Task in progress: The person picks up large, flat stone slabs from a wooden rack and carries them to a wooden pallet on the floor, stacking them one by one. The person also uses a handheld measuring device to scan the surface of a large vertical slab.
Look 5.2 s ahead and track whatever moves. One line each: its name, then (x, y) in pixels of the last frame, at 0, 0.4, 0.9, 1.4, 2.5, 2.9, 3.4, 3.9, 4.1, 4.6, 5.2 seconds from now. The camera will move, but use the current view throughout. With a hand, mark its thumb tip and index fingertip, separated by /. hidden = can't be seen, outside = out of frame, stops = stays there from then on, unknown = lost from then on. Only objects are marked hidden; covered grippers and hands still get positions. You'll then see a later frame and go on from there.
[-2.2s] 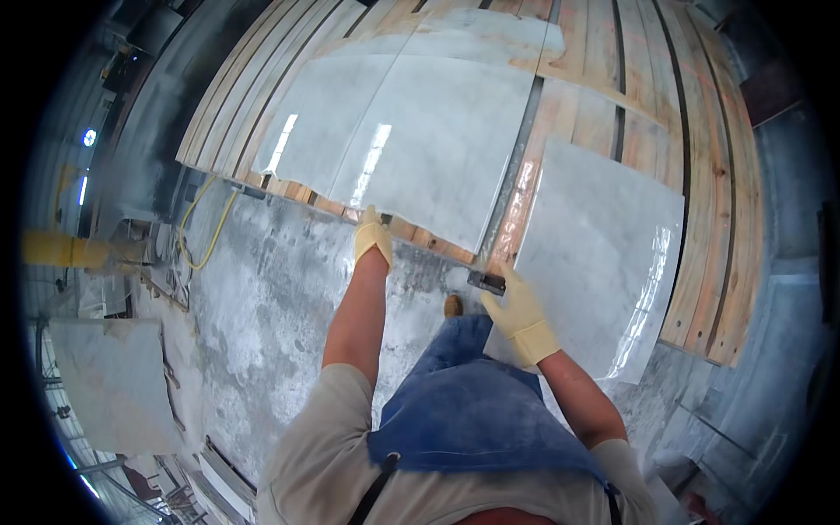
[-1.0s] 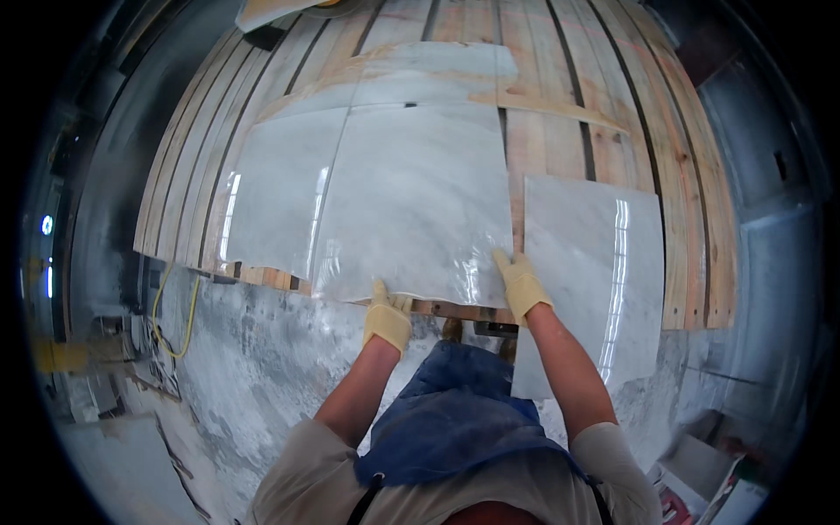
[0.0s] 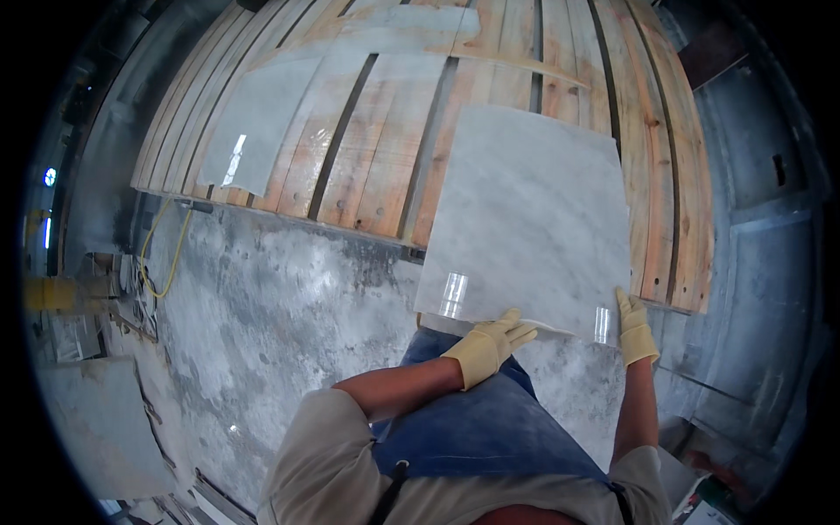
square white marble slab: (532, 220) (532, 226) (529, 234) (525, 235) (527, 238) (491, 289) (484, 286) (489, 289) (460, 274) (338, 307) (430, 503)
left hand: (504, 346)/(533, 326) (483, 326)/(492, 324) (444, 289)/(436, 274) (434, 269)/(441, 282) (438, 268)/(424, 279) (394, 320)/(379, 324) (394, 334)/(386, 327) (408, 263)/(406, 274) (376, 278)/(382, 285) (302, 399)/(320, 389) outside/(487, 517)
right hand: (618, 291)/(619, 299) (621, 309)/(630, 309) (602, 330)/(595, 305) (588, 306)/(590, 319) (576, 322)/(590, 310) (551, 400)/(558, 364) (567, 352)/(566, 344) (583, 306)/(593, 277) (577, 283)/(568, 247) (364, 219)/(374, 211) (351, 437)/(346, 456)

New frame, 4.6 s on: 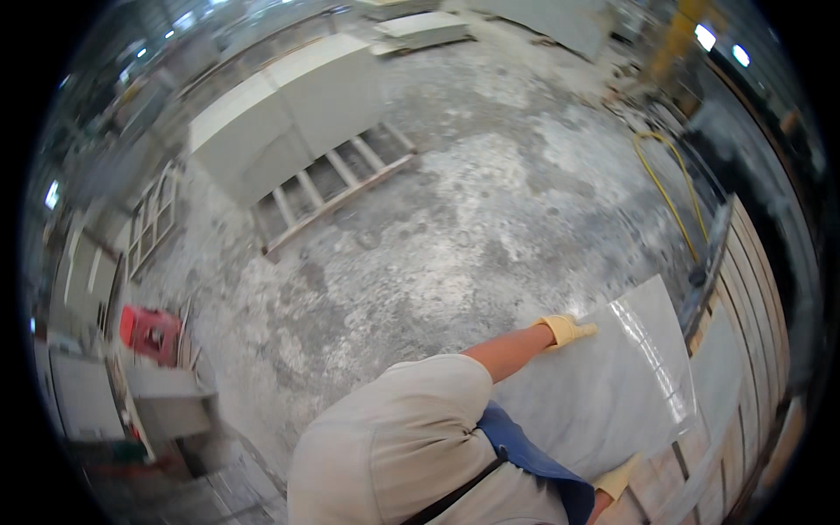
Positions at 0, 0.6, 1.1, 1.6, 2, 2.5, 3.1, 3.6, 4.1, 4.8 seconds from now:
square white marble slab: (604, 387) (415, 330) (246, 305) (181, 270) (152, 251) (150, 210) (151, 159) (162, 134) (178, 106) (190, 85)
left hand: (596, 330)/(574, 328) (327, 329)/(321, 334) (200, 340)/(214, 353) (155, 308)/(164, 319) (124, 281)/(140, 296) (128, 233)/(132, 244) (130, 171)/(134, 186) (145, 144)/(148, 157) (162, 113)/(165, 123) (176, 87)/(178, 97)
right hand: (639, 456)/(628, 452) (520, 315)/(504, 289) (277, 240)/(310, 239) (211, 225)/(217, 212) (190, 204)/(178, 200) (178, 179)/(171, 172) (170, 131)/(184, 131) (185, 115)/(183, 108) (199, 92)/(198, 86) (210, 74)/(210, 69)

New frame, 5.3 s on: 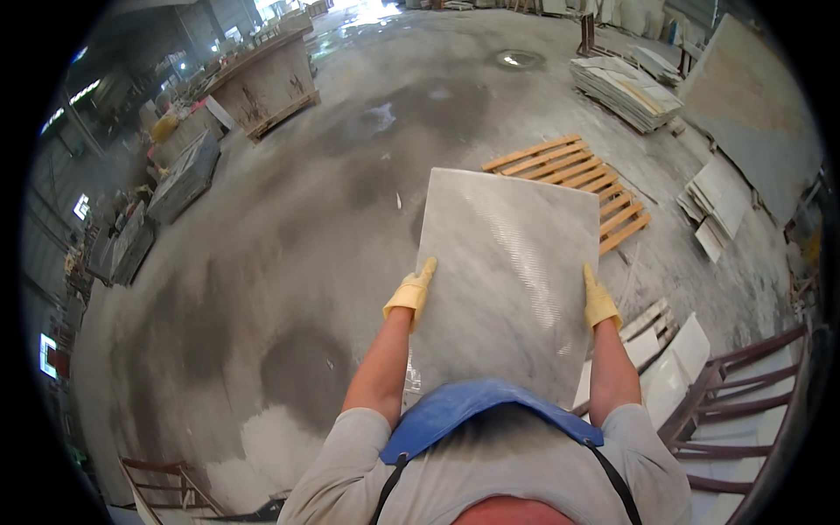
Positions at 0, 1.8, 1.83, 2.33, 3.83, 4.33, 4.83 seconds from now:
square white marble slab: (505, 286) (486, 155) (487, 154) (514, 154) (520, 166) (524, 160) (524, 160)
left hand: (433, 259)/(417, 276) (468, 145)/(460, 151) (468, 145)/(464, 150) (490, 139)/(502, 144) (498, 159)/(502, 159) (478, 144)/(483, 145) (463, 118)/(459, 122)
right hand: (596, 299)/(586, 266) (519, 190)/(519, 191) (520, 190)/(520, 190) (540, 183)/(544, 183) (544, 182)/(544, 197) (524, 186)/(526, 198) (491, 172)/(482, 184)

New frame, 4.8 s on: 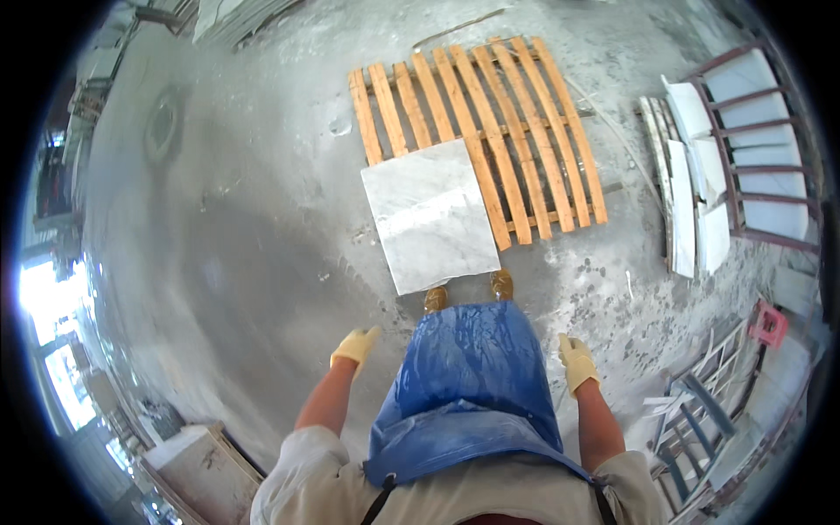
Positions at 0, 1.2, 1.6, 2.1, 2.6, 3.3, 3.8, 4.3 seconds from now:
left hand: (376, 334)/(370, 332) (639, 328)/(637, 319) (638, 295)/(633, 283) (752, 322)/(746, 313) (756, 315)/(751, 308) (793, 295)/(787, 291) (794, 270)/(790, 265) (797, 242)/(792, 237)
right hand: (562, 340)/(560, 347) (612, 420)/(599, 420) (645, 413)/(634, 411) (671, 400)/(658, 400) (748, 375)/(738, 375) (746, 357)/(740, 360) (785, 317)/(782, 318) (792, 290)/(791, 290)

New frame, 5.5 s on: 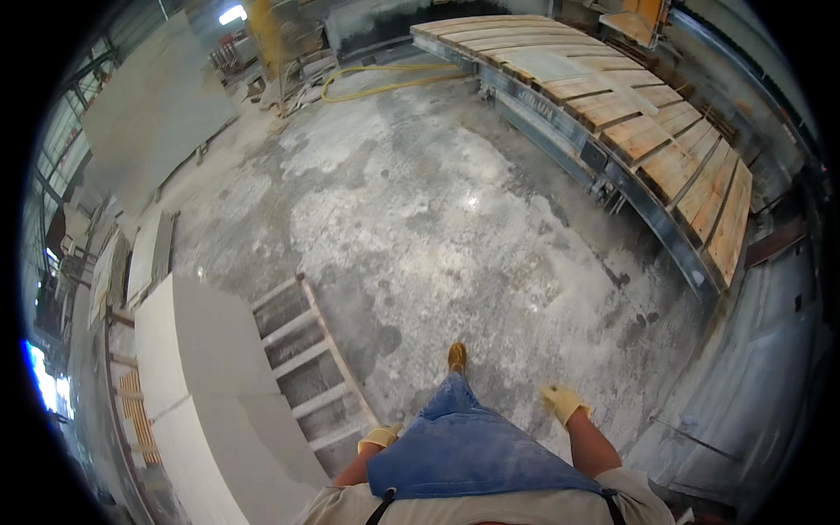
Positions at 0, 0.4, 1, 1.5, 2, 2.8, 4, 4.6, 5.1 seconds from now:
white marble slab with a tan corner: (541, 62) (541, 62) (541, 62) (541, 62) (537, 58) (538, 64) (523, 79) (508, 68) (413, 50)
left hand: (402, 433)/(401, 426) (423, 258)/(416, 273) (437, 214)/(433, 216) (445, 148)/(441, 152) (460, 104)/(456, 113) (491, 59)/(490, 69) (467, 77)/(478, 79) (482, 59)/(478, 71) (384, 53)/(386, 67)
right hand: (544, 389)/(545, 395) (554, 353)/(553, 365) (544, 175)/(548, 186) (531, 103)/(541, 106) (533, 83)/(537, 78) (534, 87)/(539, 82) (539, 113)/(545, 116) (540, 90)/(546, 84) (444, 41)/(449, 41)

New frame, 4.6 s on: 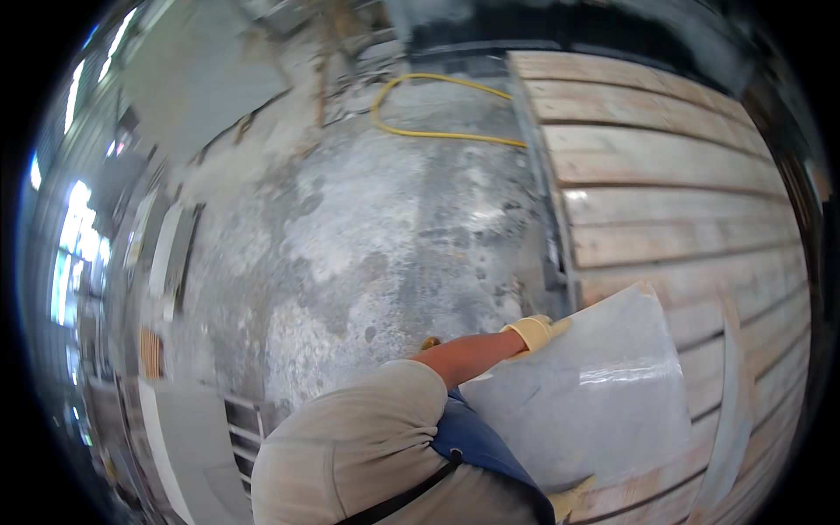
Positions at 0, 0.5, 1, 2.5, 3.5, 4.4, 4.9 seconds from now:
white marble slab with a tan corner: (591, 394) (434, 215) (273, 213) (149, 286) (127, 309) (117, 309) (116, 300)
left hand: (568, 324)/(550, 327) (340, 221)/(355, 238) (232, 255)/(248, 270) (146, 319)/(158, 328) (126, 330)/(134, 337) (114, 325)/(121, 329) (115, 316)/(121, 321)
right hand: (571, 490)/(601, 478) (479, 267)/(508, 252) (288, 167)/(308, 173) (149, 253)/(159, 252) (127, 285)/(133, 284) (115, 289)/(121, 288) (115, 282)/(120, 281)

